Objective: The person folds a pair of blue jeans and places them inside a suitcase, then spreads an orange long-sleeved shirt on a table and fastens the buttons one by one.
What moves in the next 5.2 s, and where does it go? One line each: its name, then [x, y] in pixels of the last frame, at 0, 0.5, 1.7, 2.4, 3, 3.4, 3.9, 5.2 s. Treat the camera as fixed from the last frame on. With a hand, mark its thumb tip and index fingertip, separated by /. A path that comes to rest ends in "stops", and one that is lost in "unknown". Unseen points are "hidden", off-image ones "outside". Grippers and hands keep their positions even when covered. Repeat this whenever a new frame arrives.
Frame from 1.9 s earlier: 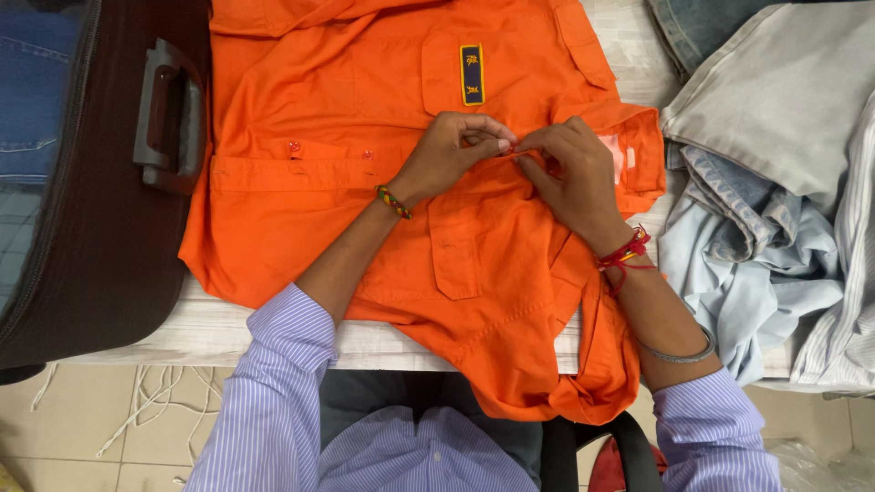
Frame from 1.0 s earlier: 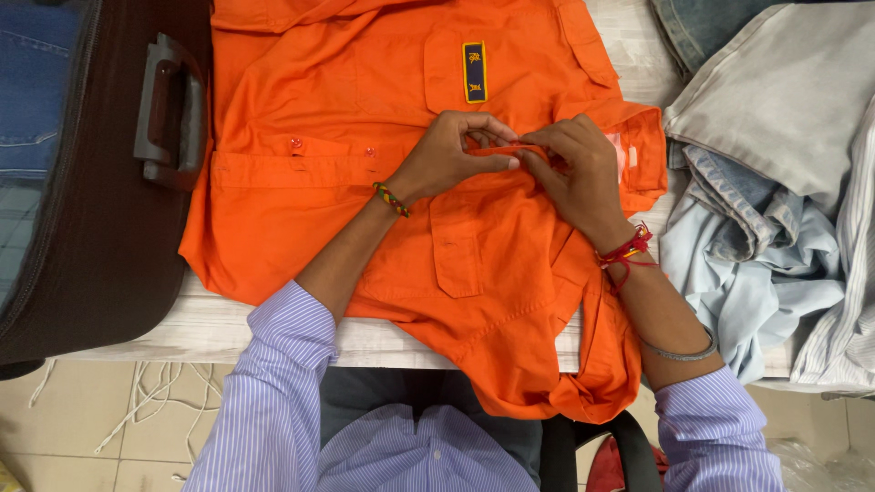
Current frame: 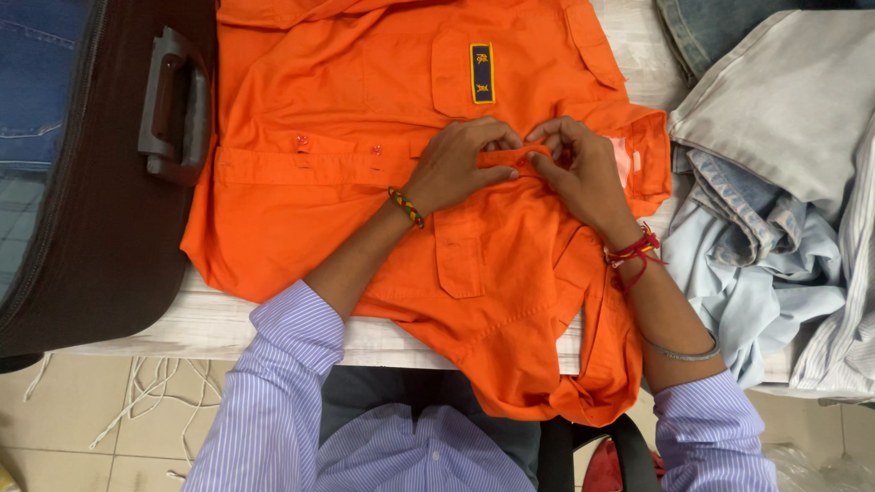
left hand: [517, 180]/[509, 152] [507, 170]/[508, 154] [451, 153]/[451, 150] [448, 145]/[443, 148] [447, 138]/[449, 134] [446, 141]/[448, 137] [442, 151]/[448, 142] [446, 151]/[447, 120]
right hand: [532, 156]/[537, 141] [544, 153]/[533, 139] [473, 176]/[472, 156] [462, 165]/[461, 147] [461, 160]/[459, 142] [457, 159]/[458, 141] [458, 150]/[464, 140] [461, 163]/[461, 142]

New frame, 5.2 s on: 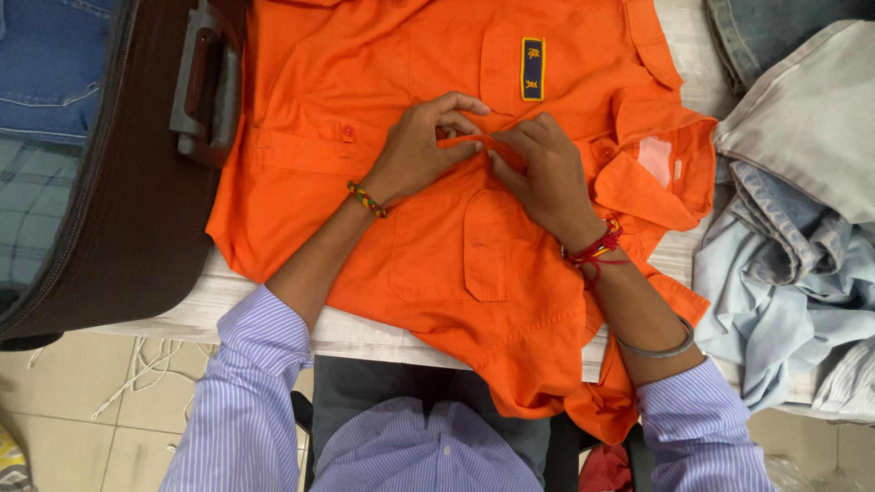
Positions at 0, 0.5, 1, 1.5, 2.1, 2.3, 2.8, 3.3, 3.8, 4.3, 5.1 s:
left hand: [480, 147]/[483, 114] [477, 146]/[478, 120] [488, 161]/[480, 150] [479, 163]/[477, 154] [454, 142]/[438, 126] [452, 140]/[434, 126] [447, 141]/[426, 127] [415, 161]/[406, 138] [409, 145]/[418, 136] [416, 133]/[422, 124] [422, 141]/[427, 131]
right hand: [494, 159]/[496, 138] [496, 159]/[500, 144] [501, 154]/[500, 151] [501, 146]/[503, 132] [489, 214]/[470, 207] [487, 219]/[501, 215] [516, 212]/[510, 216] [469, 159]/[451, 123] [433, 169]/[435, 155] [427, 166]/[427, 156] [435, 162]/[432, 149]

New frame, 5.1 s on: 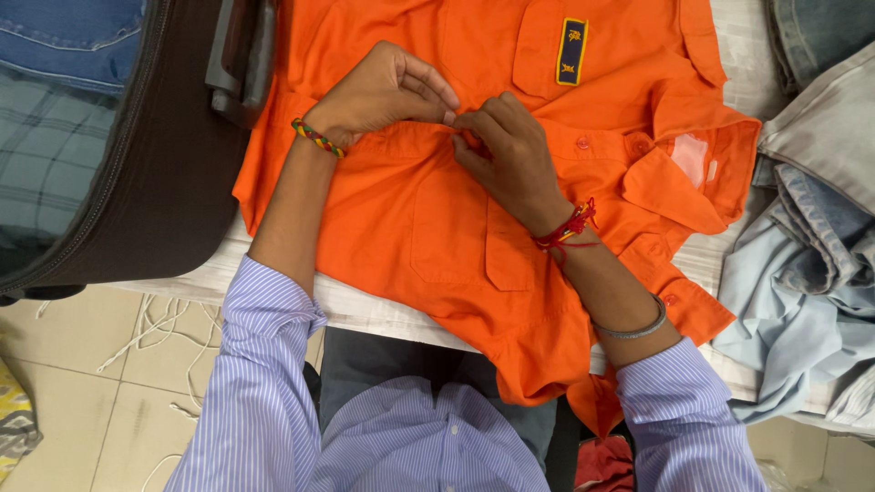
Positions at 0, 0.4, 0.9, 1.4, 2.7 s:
orange long-sleeved shirt: [487, 142] [485, 141] [486, 143] [487, 143] [604, 150]
left hand: [446, 115]/[452, 105] [445, 108]/[447, 96] [446, 128]/[452, 98] [442, 124]/[438, 88] [553, 165]/[551, 110]
right hand: [458, 138]/[458, 124] [458, 133]/[462, 111] [464, 132]/[464, 117] [460, 130]/[462, 122] [656, 128]/[678, 77]

